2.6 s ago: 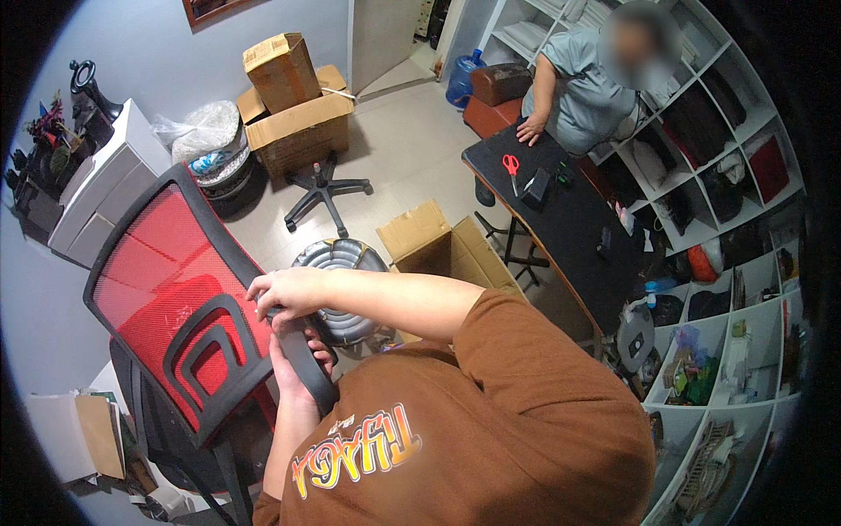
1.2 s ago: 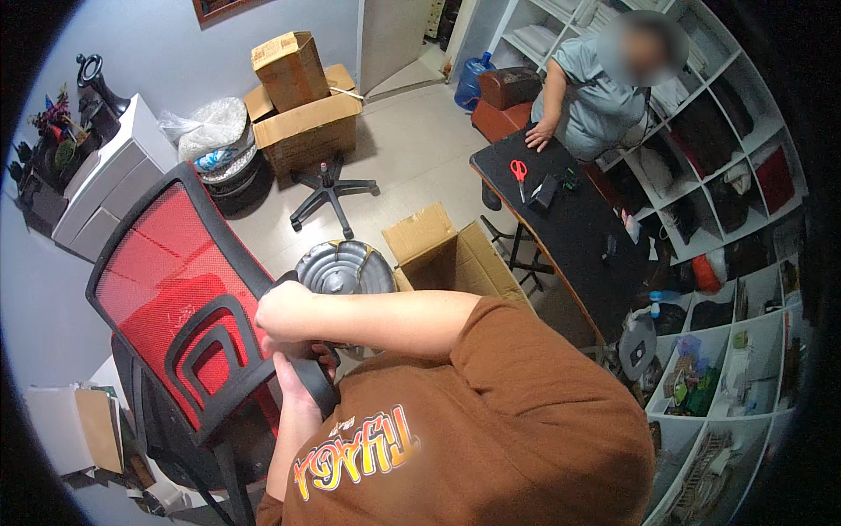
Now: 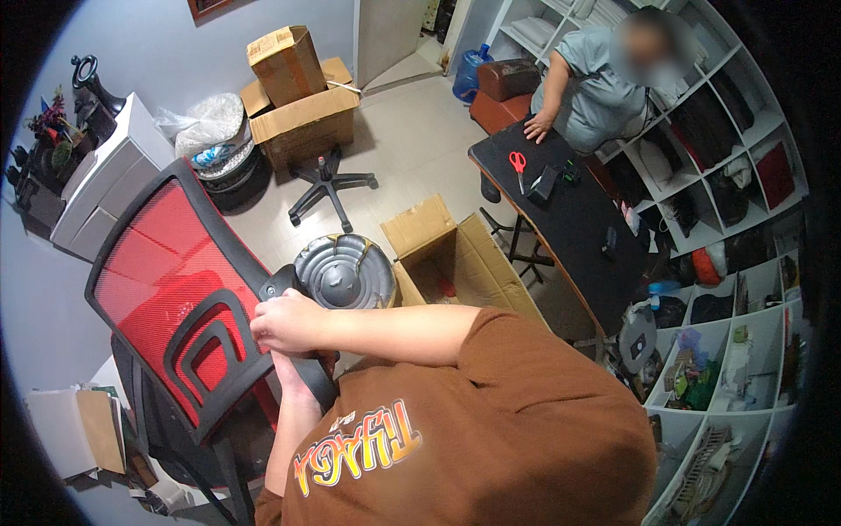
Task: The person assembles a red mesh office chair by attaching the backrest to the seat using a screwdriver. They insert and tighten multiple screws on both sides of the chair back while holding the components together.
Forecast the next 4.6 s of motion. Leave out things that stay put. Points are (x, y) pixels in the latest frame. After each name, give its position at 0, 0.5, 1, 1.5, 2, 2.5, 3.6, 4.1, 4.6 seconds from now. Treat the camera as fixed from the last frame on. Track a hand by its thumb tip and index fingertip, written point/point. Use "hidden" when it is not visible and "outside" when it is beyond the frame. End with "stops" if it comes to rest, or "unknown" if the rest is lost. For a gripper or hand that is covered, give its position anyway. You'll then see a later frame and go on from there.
silver hex key: hidden (290, 310) (284, 326) (283, 310) (293, 325) hidden hidden (300, 306) hidden
silver screw: hidden (282, 323) (271, 337) (285, 322) (283, 318) hidden hidden (288, 321) (286, 322)
left hand: (268, 328)/(300, 321) (278, 324)/(314, 325) (282, 324)/(316, 308) (274, 326)/(313, 321) (268, 415)/(283, 393) unknown
right hand: (269, 346)/(258, 333) (298, 300)/(297, 293) (285, 344)/(279, 331) (273, 298)/(276, 293) (307, 338)/(308, 324) (257, 314)/(260, 306) (279, 333)/(268, 315) (310, 303)/(303, 295) (273, 350)/(261, 328)

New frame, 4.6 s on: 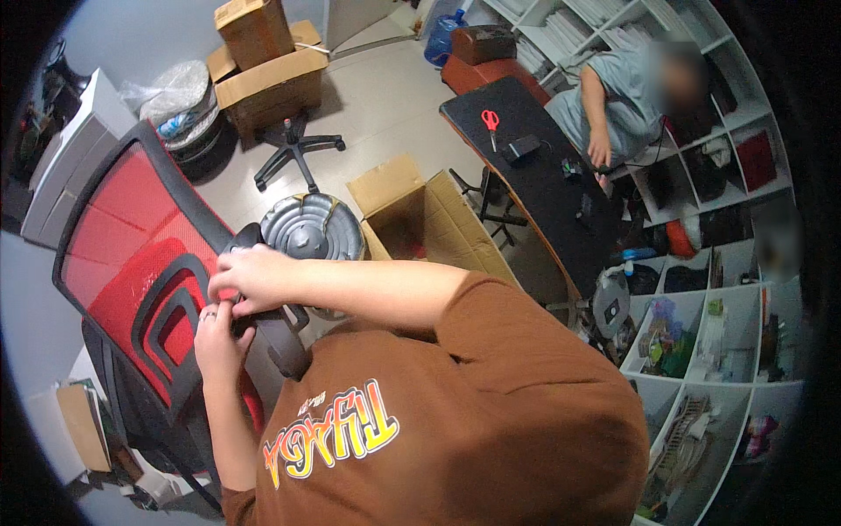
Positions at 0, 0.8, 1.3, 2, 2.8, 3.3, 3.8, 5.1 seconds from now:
silver hex key: hidden hidden (269, 257) (265, 268) (254, 285) hidden hidden (253, 298)
left hand: (247, 331)/(230, 302) (253, 329)/(241, 287) (263, 323)/(250, 284) (262, 327)/(246, 281) (248, 327)/(236, 286) (247, 329)/(232, 300) (250, 326)/(208, 279) (253, 326)/(238, 287)
right hand: (237, 317)/(223, 295) (250, 257)/(250, 253) (279, 246)/(277, 238) (282, 260)/(266, 261) (269, 304)/(261, 291) (245, 322)/(244, 296) (234, 290)/(230, 281) (264, 307)/(258, 286)

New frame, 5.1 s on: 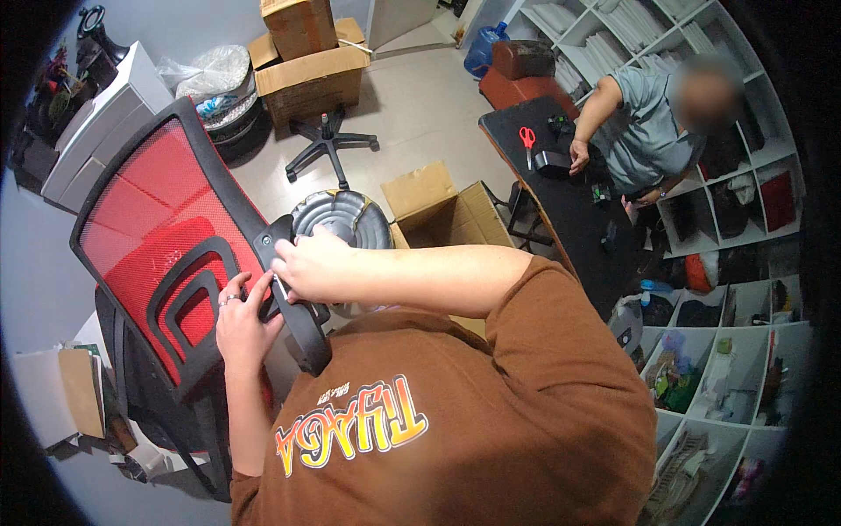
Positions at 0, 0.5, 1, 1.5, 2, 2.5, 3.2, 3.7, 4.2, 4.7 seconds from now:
silver hex key: (281, 287) (256, 288) (298, 264) (294, 281) (282, 256) (302, 275) (265, 275) (301, 260) (277, 277) (299, 264)
left hand: (277, 314)/(267, 274) (278, 317)/(227, 262) (289, 316)/(281, 269) (291, 312)/(283, 272) (289, 311)/(255, 250) (292, 310)/(283, 268) (288, 309)/(237, 252) (288, 315)/(284, 269) (289, 311)/(247, 258) (290, 316)/(283, 275)
right hand: (291, 297)/(288, 275) (267, 281)/(266, 272) (304, 262)/(304, 251) (310, 293)/(284, 262) (267, 254)/(270, 248) (330, 286)/(304, 272) (269, 283)/(270, 266) (311, 257)/(308, 250) (274, 290)/(265, 269) (308, 262)/(307, 253)

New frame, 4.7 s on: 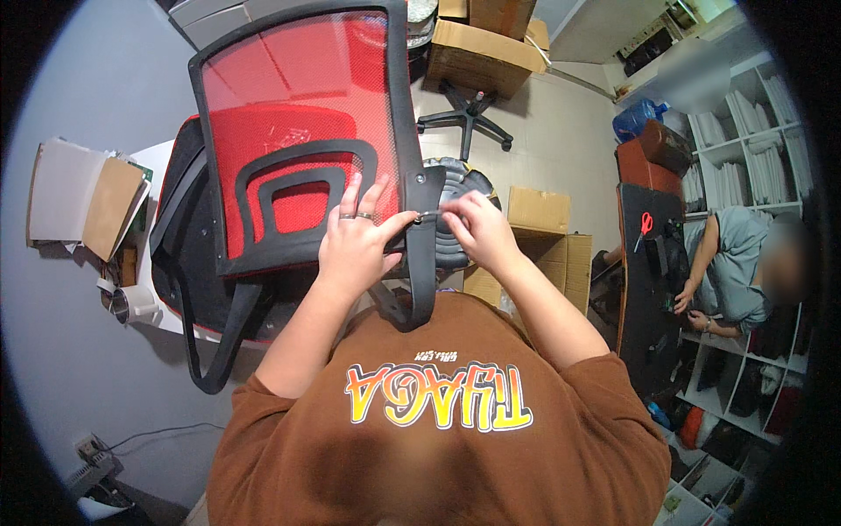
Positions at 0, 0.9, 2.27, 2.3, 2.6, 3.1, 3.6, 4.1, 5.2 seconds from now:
silver hex key: (431, 214) (407, 207) (425, 210) (430, 209) (431, 221) (425, 228) (426, 219) (427, 210) (433, 238)
silver screw: (418, 218) (402, 213) (418, 222) stops
left hand: (392, 255)/(414, 217) (375, 242)/(370, 168) (393, 261)/(404, 195) (393, 261)/(411, 201) (394, 256)/(417, 211) (399, 254)/(418, 210) (401, 299)/(402, 292) (424, 236)/(439, 233) (398, 225)/(436, 224)
right hand: (441, 218)/(442, 209) (401, 194)/(402, 185) (425, 207)/(428, 193) (432, 211)/(435, 199) (438, 231)/(449, 233) (423, 245)/(439, 233) (408, 213)/(400, 186) (426, 204)/(424, 194) (442, 240)/(429, 229)

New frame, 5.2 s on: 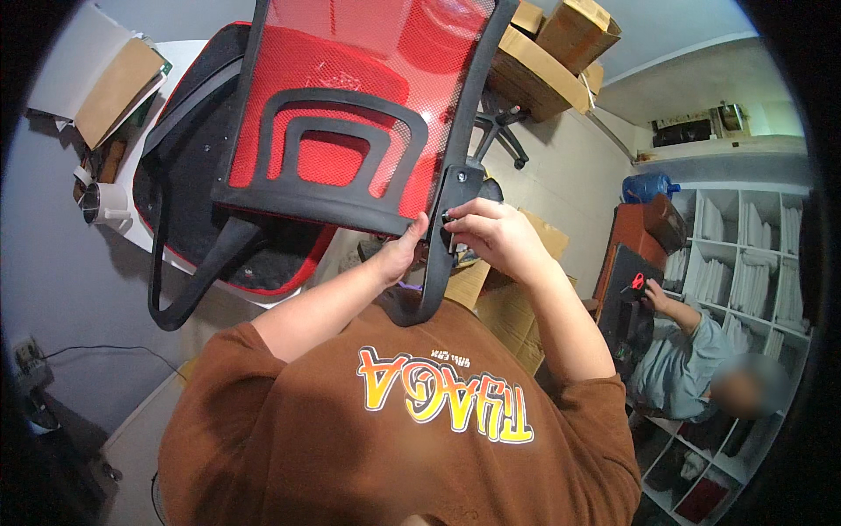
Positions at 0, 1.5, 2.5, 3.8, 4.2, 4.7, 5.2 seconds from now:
silver hex key: (452, 235) (455, 231) (459, 205) (450, 203) (449, 230) hidden hidden
left hand: (418, 210)/(451, 220) (436, 235)/(449, 237) (439, 238)/(449, 224) (410, 208)/(439, 204) (410, 209)/(444, 212) (424, 231)/(440, 222) (422, 231)/(436, 227)
right hand: (459, 240)/(452, 225) (468, 217)/(466, 210) (479, 225)/(475, 208) (445, 182)/(451, 176) (443, 250)/(455, 233) (434, 202)/(438, 194) (454, 221)/(438, 199)

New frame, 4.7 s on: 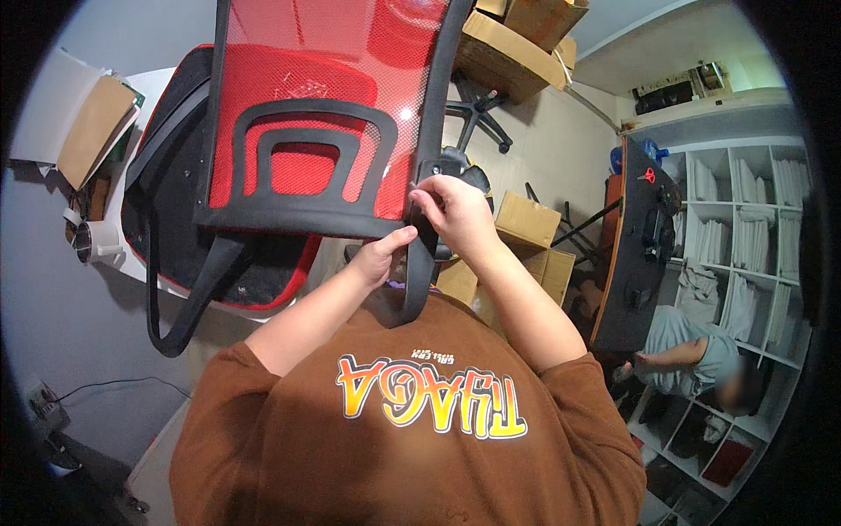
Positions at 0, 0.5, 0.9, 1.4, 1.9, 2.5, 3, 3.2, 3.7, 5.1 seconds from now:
silver hex key: hidden hidden hidden hidden (451, 221) (416, 219) (433, 204) (433, 212) (436, 231) (436, 229)
left hand: (409, 227)/(425, 216) (407, 228)/(421, 222) (411, 231)/(425, 233) (422, 230)/(443, 231) (424, 223)/(443, 231) (417, 227)/(436, 223) (420, 236)/(434, 229) (419, 236)/(431, 228) (412, 226)/(432, 223) (414, 237)/(434, 234)
right hand: (413, 196)/(418, 189) (437, 213)/(418, 193) (443, 217)/(437, 211) (441, 224)/(450, 219) (445, 198)/(449, 219) (436, 224)/(427, 208) (431, 210)/(428, 196) (439, 219)/(437, 203) (437, 231)/(434, 209) (432, 254)/(440, 238)

